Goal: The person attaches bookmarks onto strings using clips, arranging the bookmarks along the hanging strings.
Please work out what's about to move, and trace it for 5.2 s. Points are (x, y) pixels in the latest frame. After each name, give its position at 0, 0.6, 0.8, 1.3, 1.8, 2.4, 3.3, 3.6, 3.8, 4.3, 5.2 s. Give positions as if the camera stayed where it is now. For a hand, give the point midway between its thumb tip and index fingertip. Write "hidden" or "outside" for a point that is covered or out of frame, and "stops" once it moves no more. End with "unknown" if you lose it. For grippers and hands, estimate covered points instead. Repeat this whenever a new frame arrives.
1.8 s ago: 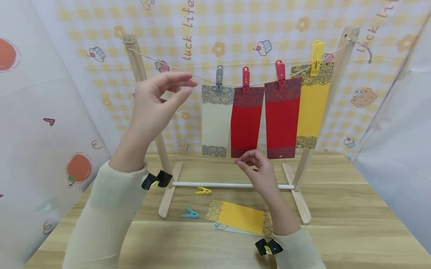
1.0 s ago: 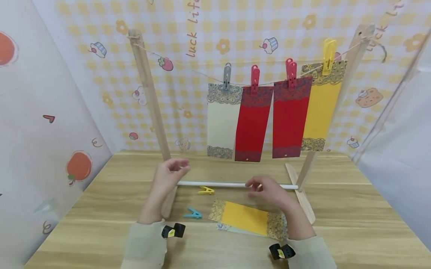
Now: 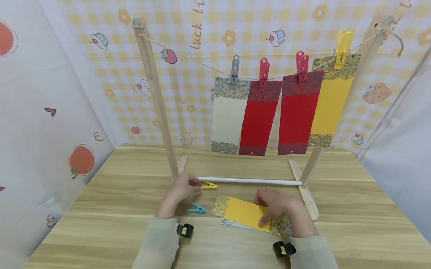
yellow bookmark: (248, 214) (247, 214) (247, 214) (248, 210) (250, 207) (250, 203) (246, 199) (244, 197) (242, 198) (238, 196) (224, 185)
yellow clothespin: (209, 186) (209, 188) (209, 187) (209, 188) (209, 186) (209, 174) (204, 165) (203, 162) (202, 161) (198, 157) (182, 148)
left hand: (198, 188) (200, 193) (200, 190) (201, 190) (201, 188) (202, 175) (198, 165) (198, 162) (197, 160) (193, 156) (175, 146)
right hand: (256, 217) (260, 220) (260, 219) (258, 215) (259, 212) (260, 206) (256, 203) (255, 202) (253, 202) (250, 201) (237, 192)

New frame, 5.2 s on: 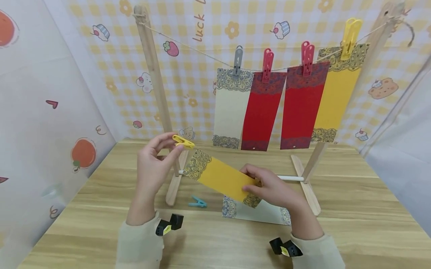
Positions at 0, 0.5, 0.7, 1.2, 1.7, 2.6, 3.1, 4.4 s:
yellow bookmark: (226, 179) (225, 169) (224, 168) (223, 161) (222, 149) (216, 132) (212, 124) (215, 109)
yellow clothespin: (183, 142) (178, 139) (176, 138) (175, 137) (169, 121) (169, 83) (178, 58) (200, 47)
left hand: (177, 140) (171, 138) (166, 137) (165, 136) (160, 118) (161, 75) (174, 49) (197, 34)
right hand: (238, 187) (235, 180) (235, 180) (232, 174) (231, 163) (222, 147) (219, 140) (217, 126)

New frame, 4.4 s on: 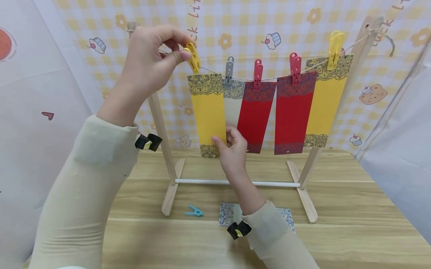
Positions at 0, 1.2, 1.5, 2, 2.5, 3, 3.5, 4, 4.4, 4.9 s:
yellow bookmark: (209, 117) (206, 117) (200, 118) stops
yellow clothespin: (193, 58) (199, 68) stops
pale blue bookmark: (238, 214) (238, 214) (238, 214) (238, 214) (238, 214) (238, 214) (267, 225) (267, 224) (268, 225) (270, 221)
left hand: (189, 47) (197, 56) (193, 56) (187, 97) (173, 146) (179, 187) (186, 207) (188, 215) stops
right hand: (211, 133) (211, 136) (215, 142) (230, 155) (244, 179) (264, 204) (273, 217) (278, 223) (278, 223) (281, 218)

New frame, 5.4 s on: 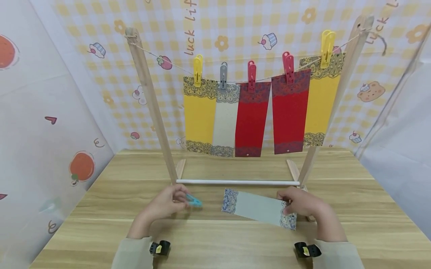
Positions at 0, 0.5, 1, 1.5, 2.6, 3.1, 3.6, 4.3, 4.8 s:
pale blue bookmark: (259, 208) (257, 204) (256, 202) (249, 199) (234, 192) (228, 188) (223, 182) (215, 170) (203, 160)
turquoise clothespin: (193, 201) (196, 200) (195, 200) (195, 198) (188, 189) (184, 187) (176, 178) (166, 161) (157, 140)
left hand: (186, 202) (188, 203) (188, 201) (187, 199) (180, 190) (176, 188) (169, 178) (158, 158) (150, 137)
right hand: (283, 211) (282, 208) (278, 207) (272, 204) (258, 200) (252, 199) (248, 195) (235, 187) (223, 179)

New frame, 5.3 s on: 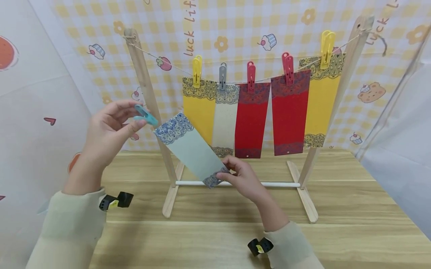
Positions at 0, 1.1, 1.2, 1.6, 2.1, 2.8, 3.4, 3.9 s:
pale blue bookmark: (192, 151) (186, 129) (185, 128) (180, 122) (183, 117) (182, 109) (179, 108) (175, 110)
turquoise clothespin: (146, 117) (137, 65) (137, 62) (143, 53) (150, 47) (154, 54) (156, 60) (159, 61)
left hand: (139, 114) (129, 59) (130, 56) (136, 46) (143, 38) (150, 46) (152, 53) (154, 50)
right hand: (214, 173) (202, 157) (201, 156) (196, 150) (198, 145) (195, 137) (190, 137) (187, 140)

